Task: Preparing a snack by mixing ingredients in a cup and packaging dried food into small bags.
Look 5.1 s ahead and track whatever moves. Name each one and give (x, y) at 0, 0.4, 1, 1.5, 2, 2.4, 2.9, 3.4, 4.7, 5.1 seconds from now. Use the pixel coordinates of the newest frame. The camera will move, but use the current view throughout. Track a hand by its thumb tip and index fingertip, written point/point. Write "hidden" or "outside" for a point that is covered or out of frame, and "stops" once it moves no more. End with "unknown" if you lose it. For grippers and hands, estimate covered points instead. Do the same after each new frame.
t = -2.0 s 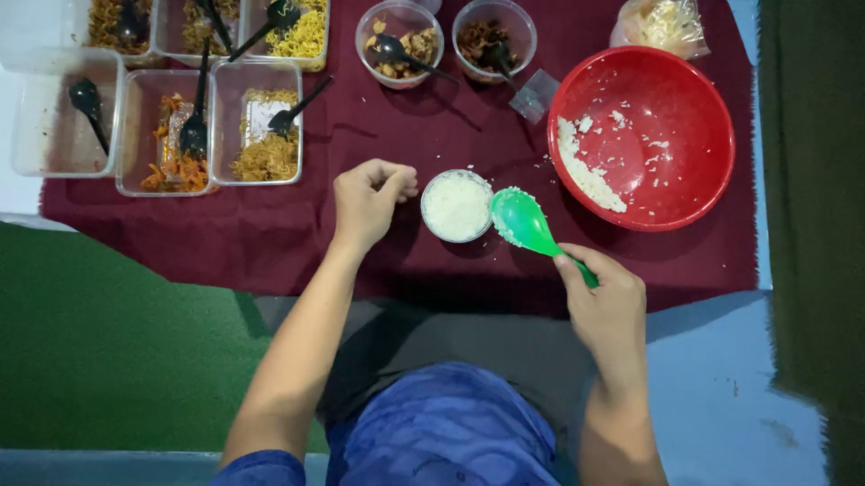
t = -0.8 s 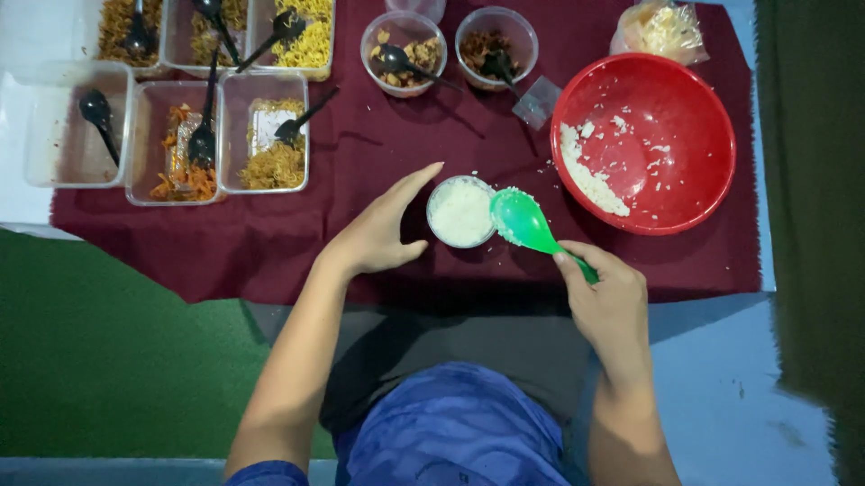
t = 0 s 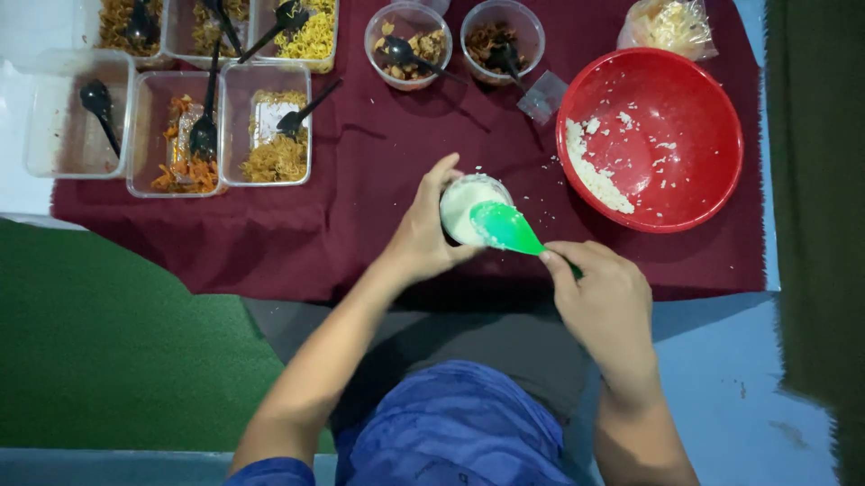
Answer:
green plastic rice spoon: (516, 234) (499, 213) (497, 224) (498, 226) (501, 227) (500, 228) (497, 230) (497, 229) (505, 172) (501, 207)
left hand: (481, 249)/(453, 155) (478, 257)/(462, 152) (476, 252)/(457, 153) (484, 251)/(464, 155) (482, 249)/(466, 155) (483, 251)/(466, 156) (477, 254)/(467, 159) (484, 253)/(467, 159) (480, 256)/(434, 146) (481, 257)/(432, 148)
right hand: (548, 250)/(546, 247) (526, 231)/(524, 231) (527, 240)/(523, 240) (529, 249)/(524, 244) (531, 250)/(526, 241) (531, 251)/(525, 241) (527, 254)/(524, 244) (529, 253)/(522, 241) (526, 195)/(531, 181) (526, 232)/(529, 216)

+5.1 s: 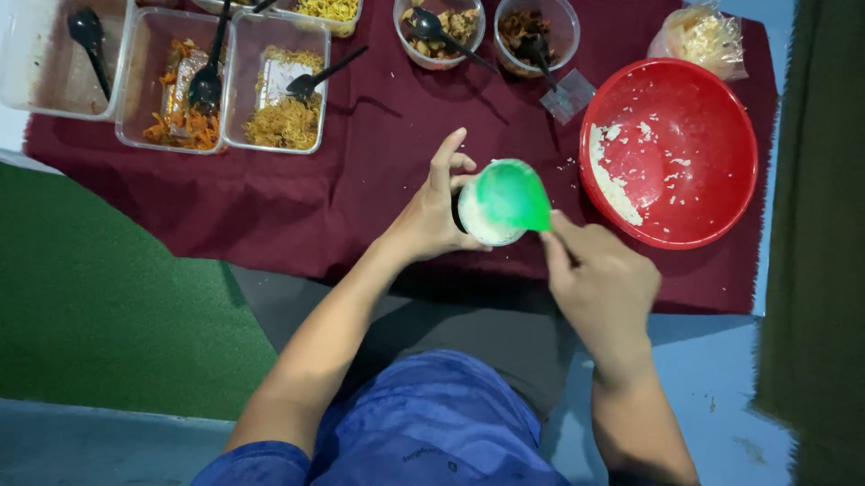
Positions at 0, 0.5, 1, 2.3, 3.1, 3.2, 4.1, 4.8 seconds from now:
green plastic rice spoon: (523, 204) (512, 210) (518, 208) (517, 217) (522, 215) (513, 227) (511, 224) (518, 231)
left hand: (490, 251)/(456, 133) (491, 253)/(460, 132) (492, 252)/(463, 135) (494, 250)/(472, 134) (487, 252)/(488, 144) (487, 253)/(493, 144) stops
right hand: (546, 232)/(551, 217) (530, 237)/(539, 222) (539, 235)/(544, 221) (539, 238)/(542, 227) (545, 247)/(540, 239) (538, 254)/(535, 247) (537, 251)/(533, 238) (546, 258)/(542, 243)

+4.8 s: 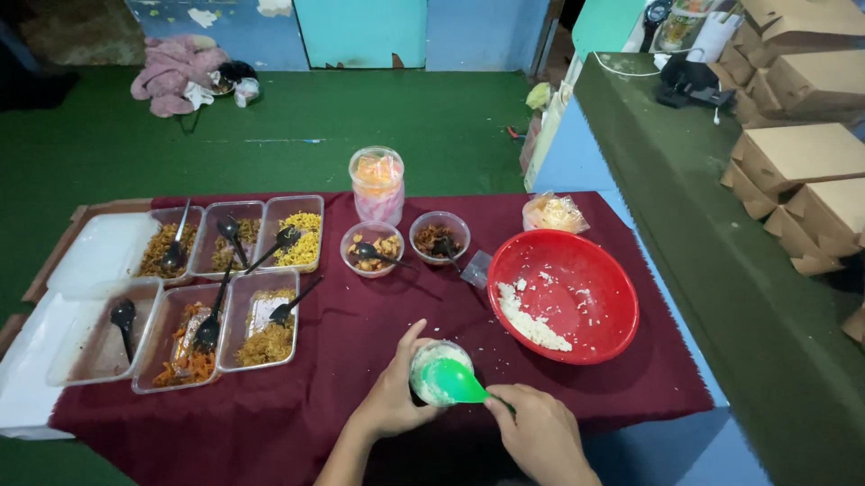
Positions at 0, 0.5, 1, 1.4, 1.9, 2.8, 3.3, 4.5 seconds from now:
green plastic rice spoon: (462, 385) (456, 378) (452, 384) (452, 376) (454, 376) (450, 376) (450, 377) (473, 355)
left hand: (446, 406)/(422, 322) (448, 406)/(415, 322) (438, 414)/(412, 323) (440, 414)/(412, 325) (442, 415)/(412, 326) (443, 415)/(412, 325) (442, 415)/(413, 325) (446, 429)/(406, 324)
right hand: (490, 403)/(487, 391) (490, 399)/(483, 386) (477, 396)/(474, 395) (478, 386)/(474, 387) (477, 384)/(475, 382) (476, 386)/(472, 387) (481, 384)/(472, 387) (505, 376)/(496, 370)

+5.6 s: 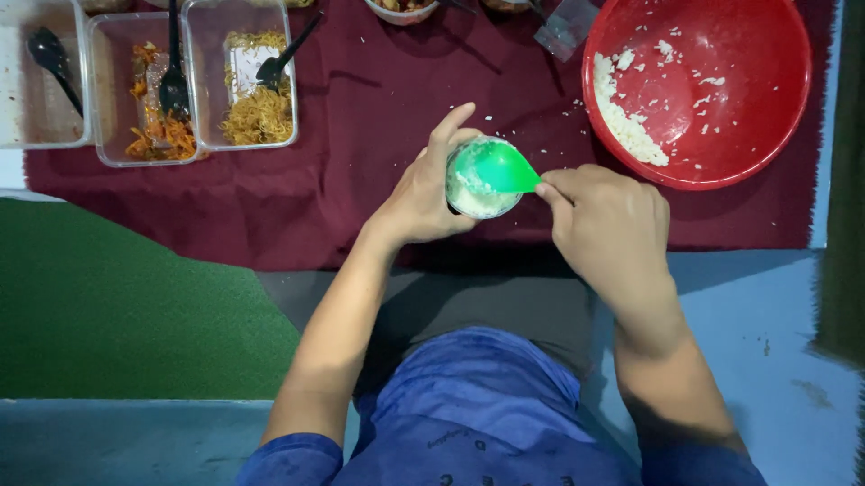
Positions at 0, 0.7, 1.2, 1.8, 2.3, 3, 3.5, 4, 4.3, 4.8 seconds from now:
green plastic rice spoon: (511, 171) (509, 190) (520, 179) (524, 189) (509, 176) (528, 173) (544, 141) (530, 157) (542, 176) (523, 187)
left hand: (475, 219)/(466, 108) (476, 221)/(463, 107) (478, 220)/(464, 107) (490, 225)/(459, 106) (490, 229)/(456, 104) (496, 232)/(472, 114) (496, 232)/(480, 123) (498, 234)/(459, 109) (499, 232)/(451, 106) (498, 232)/(460, 106)
right hand: (542, 189)/(544, 186) (553, 198)/(545, 196) (566, 193)/(560, 218) (563, 210)/(562, 198) (540, 199)/(534, 186) (561, 192)/(562, 187) (575, 168)/(578, 155) (567, 180)/(561, 183) (574, 200)/(576, 191) (557, 213)/(554, 211)

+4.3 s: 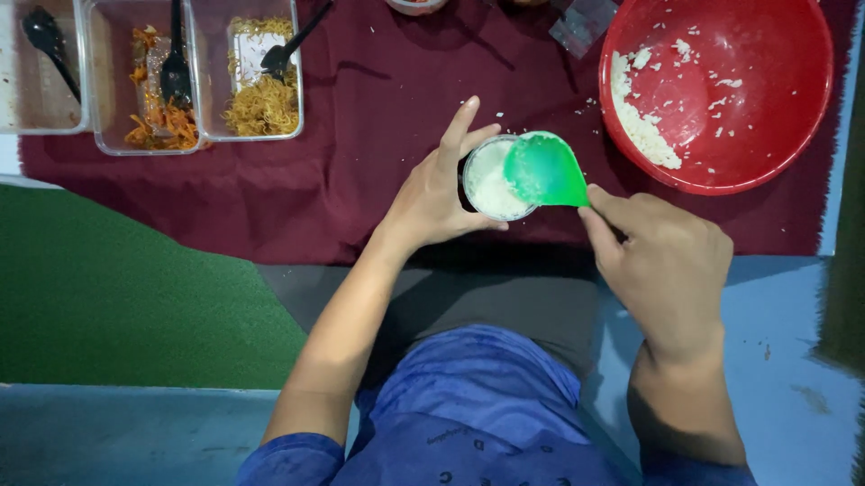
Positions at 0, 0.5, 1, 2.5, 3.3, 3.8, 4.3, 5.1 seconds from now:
green plastic rice spoon: (557, 178) (536, 189) (540, 209) (539, 194) (529, 196) (525, 187) (530, 190) (547, 188)
left hand: (509, 234)/(466, 104) (508, 234)/(475, 104) (506, 217)/(487, 112) (510, 241)/(494, 120) (504, 236)/(492, 121) (503, 232)/(492, 120) (504, 235)/(487, 116) (512, 230)/(488, 114)
right hand: (589, 204)/(591, 195) (571, 217)/(567, 214) (587, 238)/(581, 229) (572, 228)/(568, 224) (560, 227)/(555, 224) (562, 202)/(575, 211) (584, 198)/(574, 194) (592, 211)/(577, 234)

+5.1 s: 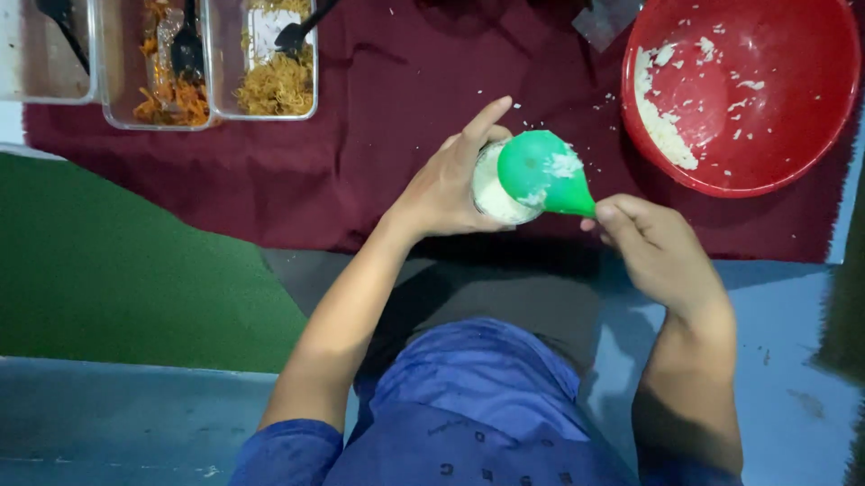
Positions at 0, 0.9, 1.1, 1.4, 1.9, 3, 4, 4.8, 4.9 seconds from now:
green plastic rice spoon: (557, 182) (544, 202) (536, 207) (547, 181) (541, 199) (541, 190) (542, 185) stops
left hand: (520, 224)/(502, 104) (517, 234)/(514, 117) (514, 235)/(516, 125) (516, 239)/(521, 119) (514, 237)/(513, 114) (511, 229)/(505, 105) stops
right hand: (601, 208)/(584, 230) (588, 220)/(586, 210) (587, 221)/(579, 214) (598, 205)/(577, 204) (580, 220)/(569, 219) (575, 213)/(564, 206) (574, 219)/(570, 198) (567, 219)/(561, 199) (573, 214)/(568, 194)

